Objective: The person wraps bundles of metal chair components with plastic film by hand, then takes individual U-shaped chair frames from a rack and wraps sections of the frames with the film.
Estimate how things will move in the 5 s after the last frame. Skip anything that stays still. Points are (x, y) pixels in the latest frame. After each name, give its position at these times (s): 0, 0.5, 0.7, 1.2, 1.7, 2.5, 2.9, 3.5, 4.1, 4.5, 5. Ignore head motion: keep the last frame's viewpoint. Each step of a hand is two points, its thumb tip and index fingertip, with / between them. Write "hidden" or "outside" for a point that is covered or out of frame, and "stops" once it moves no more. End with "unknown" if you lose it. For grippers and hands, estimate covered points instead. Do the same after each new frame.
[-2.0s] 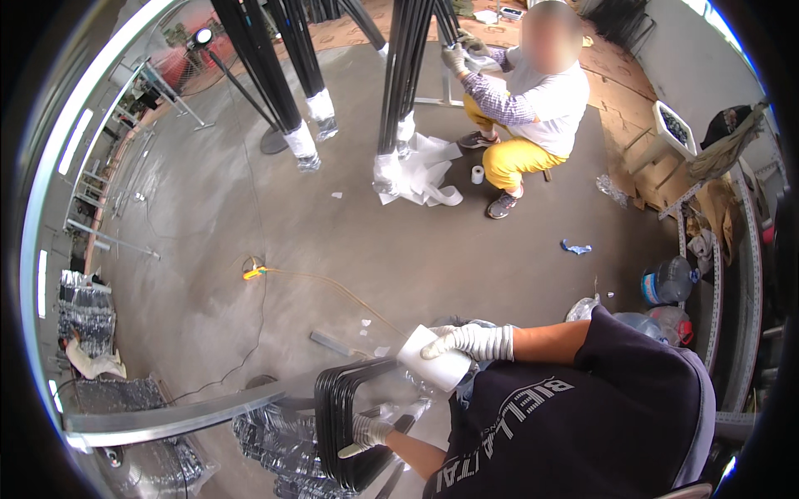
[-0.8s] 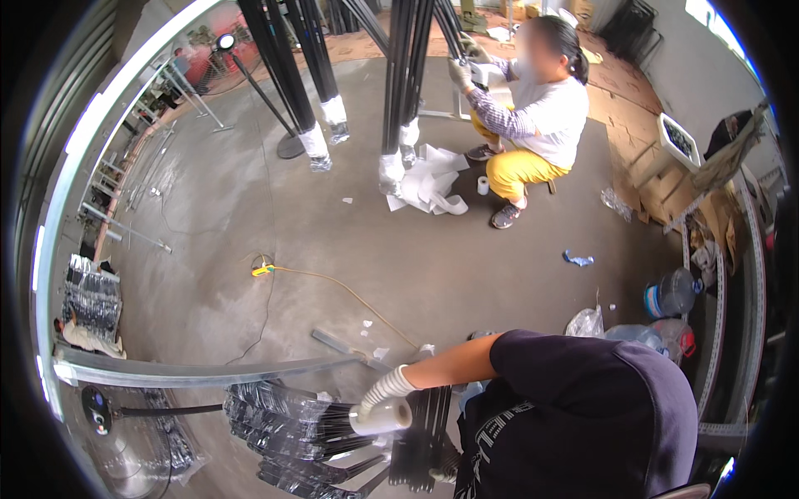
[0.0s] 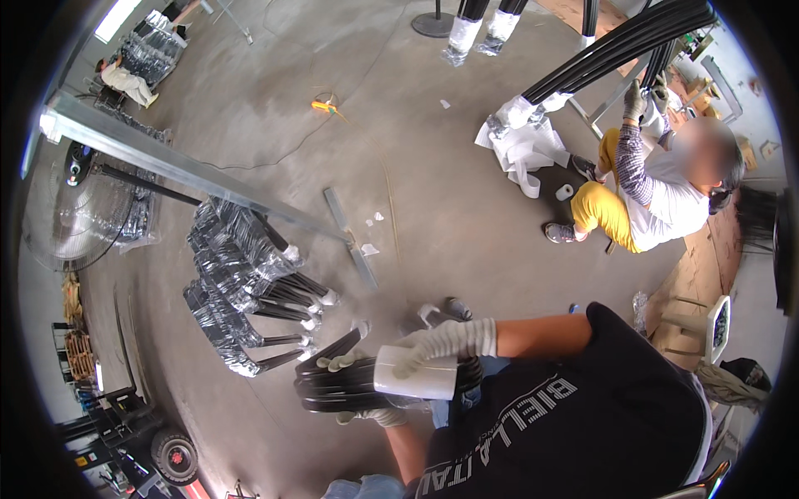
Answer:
roll of clear stretch film: (415, 373) (459, 369) (444, 369) (405, 307) (415, 299) (459, 327) (443, 345) (457, 345) (484, 325) (462, 291) (441, 292)
bundle of black U-shaped chair frames: (368, 384) (400, 350) (393, 341) (377, 282) (387, 274) (398, 276) (403, 282) (400, 271) (397, 282) (382, 301) (377, 301)
left hand: (348, 418)/(333, 362) (351, 370)/(370, 314) (339, 344)/(363, 295) (333, 255)/(366, 230) (356, 289)/(387, 262) (384, 299)/(404, 279) (394, 328)/(415, 298) (388, 309)/(420, 267) (350, 233)/(369, 213) (370, 275)/(393, 254) (391, 291)/(407, 279)
right hand: (399, 375)/(383, 371) (451, 367)/(423, 356) (441, 363)/(412, 349) (411, 292)/(399, 283) (415, 283)/(401, 284) (464, 313)/(443, 312) (453, 330)/(427, 314) (463, 346)/(436, 328) (502, 307)/(464, 314) (472, 284)/(459, 272) (459, 283)/(438, 276)

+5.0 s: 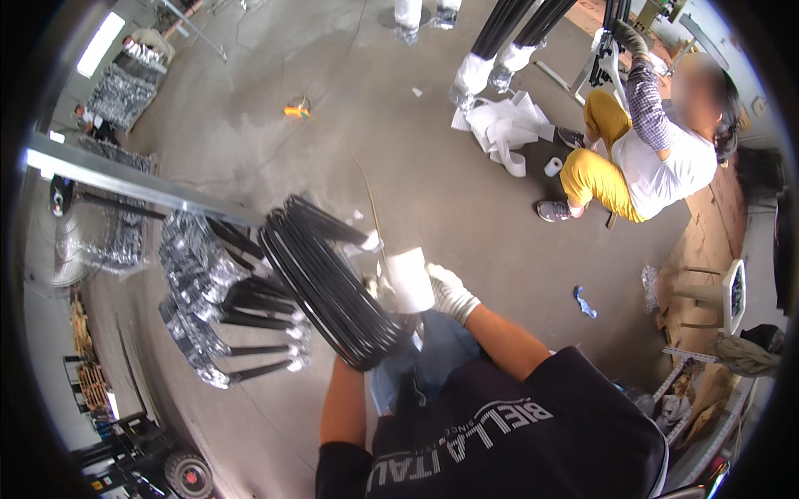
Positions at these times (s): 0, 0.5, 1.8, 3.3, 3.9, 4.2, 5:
roll of clear stretch film: (408, 281) (412, 292) (414, 372) (415, 390) (415, 389) (410, 376) (397, 379)
bundle of black U-shaped chair frames: (325, 293) (327, 284) (330, 327) (294, 325) (304, 329) (315, 326) (296, 332)
left hand: (346, 283)/(366, 269) (350, 300)/(370, 288) (415, 381)/(389, 369) (426, 388)/(406, 360) (422, 385)/(401, 372) (431, 374)/(386, 374) (381, 340)/(370, 329)
right hand: (426, 268)/(405, 262) (412, 281)/(406, 268) (421, 402)/(408, 341) (362, 374)/(330, 314) (395, 354)/(370, 363) (410, 351)/(402, 353) (361, 361)/(363, 364)

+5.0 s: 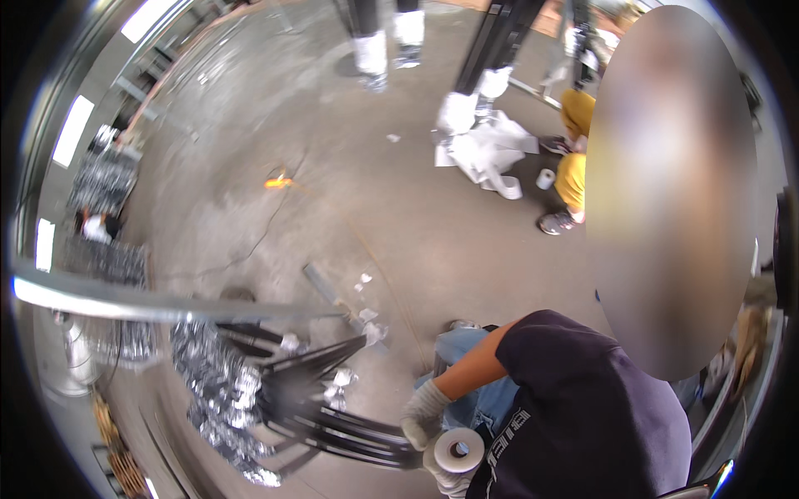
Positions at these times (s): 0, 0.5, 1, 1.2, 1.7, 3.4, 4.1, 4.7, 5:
roll of clear stretch film: (458, 452) hidden hidden hidden hidden (433, 313) (526, 331) (427, 450) (393, 417)
bundle of black U-shaped chair frames: (343, 434) (323, 443) (330, 427) (332, 426) (340, 432) (408, 334) (379, 399) (393, 414) (393, 414)
left hand: (433, 420)/(418, 412) (410, 393)/(399, 380) (406, 372)/(398, 358) (403, 368)/(397, 354) (390, 377)/(388, 362) (453, 347)/(450, 337) (371, 379)/(380, 334) (422, 456)/(387, 440) (416, 414)/(388, 410)
right hand: (417, 444)/(420, 446) (404, 466)/(407, 471) (414, 459)/(418, 464) (418, 459)/(422, 464) (426, 460)/(433, 458) (443, 344)/(425, 327) (522, 341)/(511, 308) (428, 472)/(427, 426) (466, 420)/(457, 417)

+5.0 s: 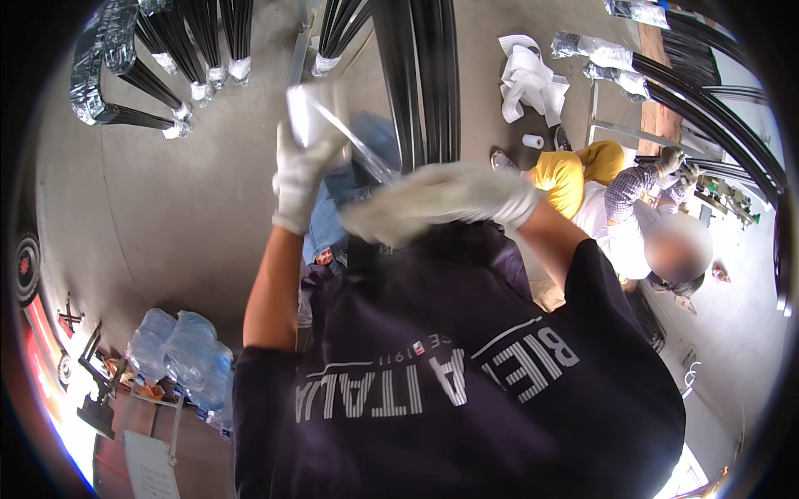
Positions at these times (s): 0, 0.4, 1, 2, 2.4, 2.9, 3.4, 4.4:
roll of clear stretch film: (315, 115) (375, 132) (538, 203) (552, 128) (555, 98) (284, 123) (448, 72) (296, 53)
bundle of black U-shaped chair frames: (422, 81) (422, 81) (447, 79) (473, 51) (473, 51) (378, 59) (376, 82) (392, 63)
left hand: (352, 131)/(310, 105) (432, 112)/(432, 96) (447, 211)/(440, 160) (423, 134)/(431, 129) (394, 95)/(391, 78) (270, 106)/(286, 108) (393, 91)/(395, 95) (261, 32)/(295, 42)
right hand: (421, 185)/(399, 175) (451, 121)/(435, 103) (540, 224)/(507, 156) (457, 96)/(447, 79) (539, 52)/(530, 45) (391, 3)/(397, 7) (424, 56)/(430, 54) outside

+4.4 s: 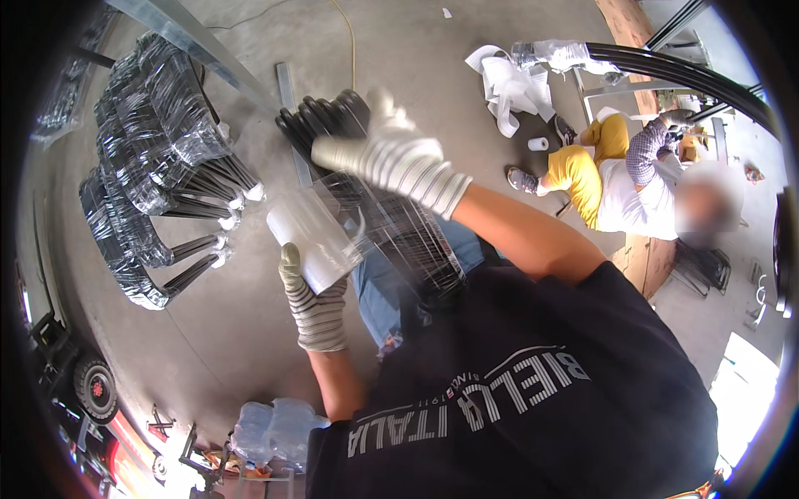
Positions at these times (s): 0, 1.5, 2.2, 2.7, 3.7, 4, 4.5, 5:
roll of clear stretch film: (312, 240) (423, 89) (279, 214) (415, 141) (248, 125) (251, 211) (377, 185) (462, 148)
bundle of black U-shaped chair frames: (385, 212) (392, 196) (382, 216) (386, 213) (383, 201) (383, 201) (383, 201) (440, 191)
left hand: (281, 249)/(303, 218) (344, 162)/(348, 155) (241, 219)/(288, 189) (368, 160)/(383, 147) (202, 118)/(262, 98) (207, 206)/(264, 177) (357, 166)/(382, 148) (448, 120)/(446, 108)
right hand: (320, 152)/(369, 94) (412, 116)/(402, 82) (283, 159)/(315, 112) (303, 142)/(315, 130) (209, 102)/(242, 98) (269, 94)/(287, 103) (403, 144)/(383, 170) (426, 125)/(442, 124)

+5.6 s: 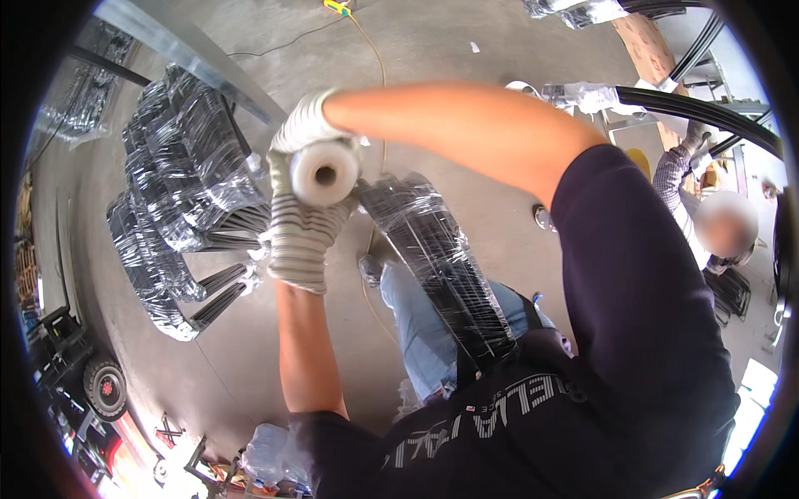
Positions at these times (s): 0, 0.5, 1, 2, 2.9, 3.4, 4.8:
roll of clear stretch film: (325, 171) (426, 259) (475, 95) (432, 259) (494, 178) (504, 181) (506, 305)
bundle of black U-shaped chair frames: (443, 268) (443, 268) (493, 240) (470, 255) (477, 258) (482, 257) (433, 272)
left hand: (271, 157)/(322, 147) (407, 238)/(430, 231) (477, 191)/(482, 188) (405, 235)/(434, 221) (436, 174)/(450, 166) (454, 177)/(455, 168) (335, 224)/(423, 188)
right hand: (273, 167)/(290, 160) (438, 199)/(431, 220) (458, 73)/(458, 86) (446, 234)/(442, 242) (479, 189)/(487, 150) (487, 192)/(496, 146) (527, 278)/(475, 284)

